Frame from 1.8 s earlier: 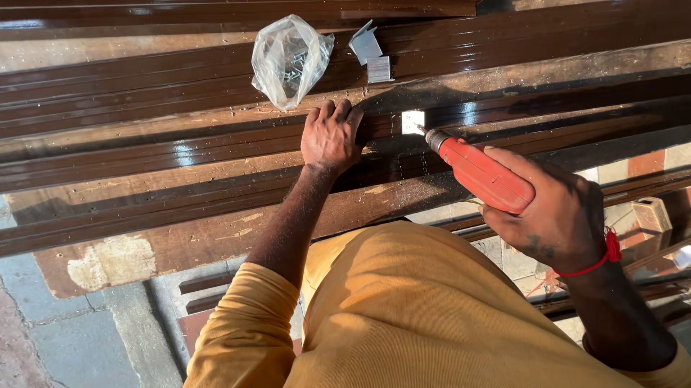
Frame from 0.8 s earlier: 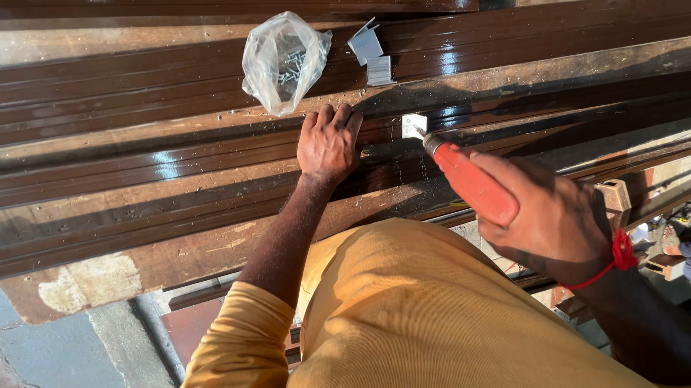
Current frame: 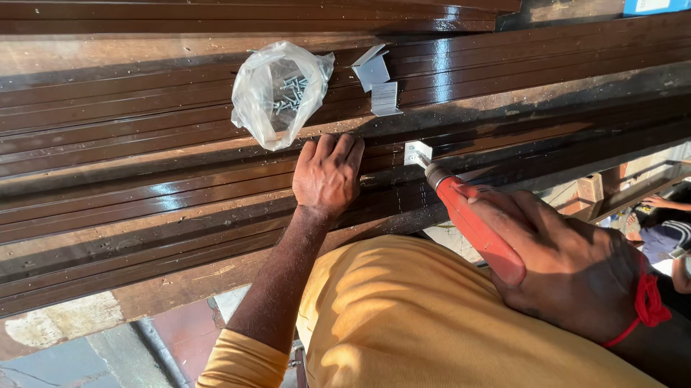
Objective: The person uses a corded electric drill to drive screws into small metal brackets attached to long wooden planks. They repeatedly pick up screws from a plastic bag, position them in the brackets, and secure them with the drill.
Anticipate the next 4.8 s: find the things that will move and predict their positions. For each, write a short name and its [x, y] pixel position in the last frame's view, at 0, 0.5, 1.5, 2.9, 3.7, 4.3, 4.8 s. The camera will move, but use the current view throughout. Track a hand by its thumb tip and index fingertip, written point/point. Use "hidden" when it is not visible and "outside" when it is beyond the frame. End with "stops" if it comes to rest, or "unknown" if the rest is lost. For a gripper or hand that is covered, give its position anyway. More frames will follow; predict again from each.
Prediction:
red corded electric drill: [477, 226] [480, 226] [476, 218] [513, 239] [500, 228] [503, 232] [506, 232]
small metal angle bracket: [384, 99] [384, 99] [384, 99] [384, 99] [397, 103] [443, 207] [454, 219]
left hand: [349, 162]/[356, 138] [350, 162]/[356, 138] [352, 166]/[357, 139] [370, 181]/[374, 153] [375, 102]/[379, 88] [387, 194]/[407, 184] [268, 71]/[273, 59]
right hand: [498, 254]/[476, 194] [501, 254]/[482, 197] [500, 261]/[467, 212] [512, 266]/[520, 220] [504, 256]/[501, 217] [505, 257]/[507, 213] [504, 261]/[510, 213]

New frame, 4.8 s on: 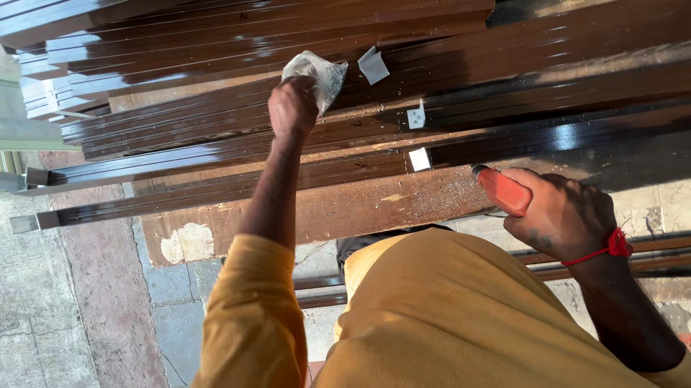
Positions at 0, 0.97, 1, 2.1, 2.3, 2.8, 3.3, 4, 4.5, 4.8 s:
red corded electric drill: [503, 190] [540, 170] [539, 163] [501, 159] [502, 161] [533, 161] [541, 183] [551, 185] stops
small metal angle bracket: [420, 160] [420, 160] [420, 160] [420, 160] [420, 160] [420, 160] [428, 162] [435, 161] stops
small silver screw: hidden hidden hidden [384, 92] [385, 93] [411, 76] [438, 93] [454, 92] stops
left hand: [310, 85]/[314, 78] [316, 76]/[313, 73] [316, 76]/[313, 73] [370, 93]/[385, 94] [370, 93]/[386, 94] [416, 172]/[406, 136] [418, 180]/[414, 147] [419, 176]/[416, 154] stops
right hand: [503, 220]/[506, 170] [548, 205]/[553, 147] [548, 199]/[555, 142] [501, 195]/[517, 132] [504, 197]/[518, 132] [531, 199]/[554, 140] [537, 219]/[560, 161] [542, 220]/[570, 166] stops

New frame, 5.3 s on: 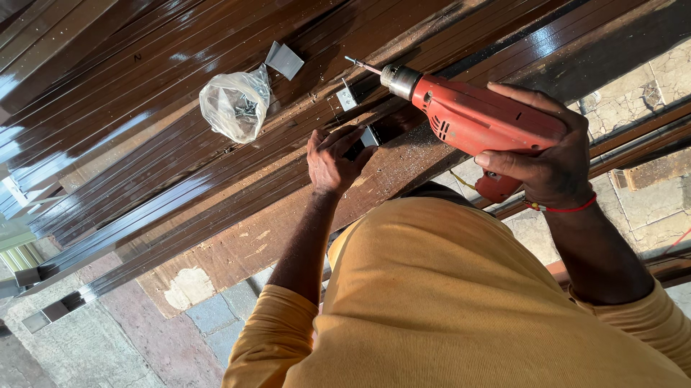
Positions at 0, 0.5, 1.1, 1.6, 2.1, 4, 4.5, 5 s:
red corded electric drill: [480, 121] [473, 126] [466, 132] [464, 134] [418, 147] [452, 134] [449, 129] [464, 134]
small metal angle bracket: [369, 137] [366, 137] [365, 137] [364, 137] [354, 138] hidden hidden hidden
small silver screw: [351, 59] [347, 81] [349, 92] [349, 98] [343, 146] hidden hidden hidden
left hand: [375, 149]/[362, 131] [373, 148]/[362, 128] [375, 148]/[359, 129] [375, 147]/[363, 127] [381, 142]/[370, 119] unknown
right hand: [484, 161]/[495, 93] [471, 170]/[478, 102] [467, 173]/[471, 102] [468, 176]/[469, 104] [446, 178]/[408, 117] [386, 158]/[379, 115] [391, 149]/[385, 111] [367, 167]/[351, 138]

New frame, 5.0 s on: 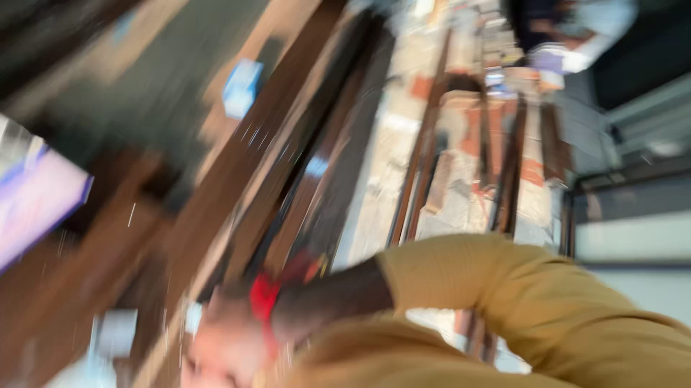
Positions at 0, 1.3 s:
red corded electric drill: [299, 269] [242, 309]
left hand: [240, 353]/[219, 337] [248, 320]/[229, 312]
right hand: [249, 353]/[217, 343] [283, 284]/[211, 315]

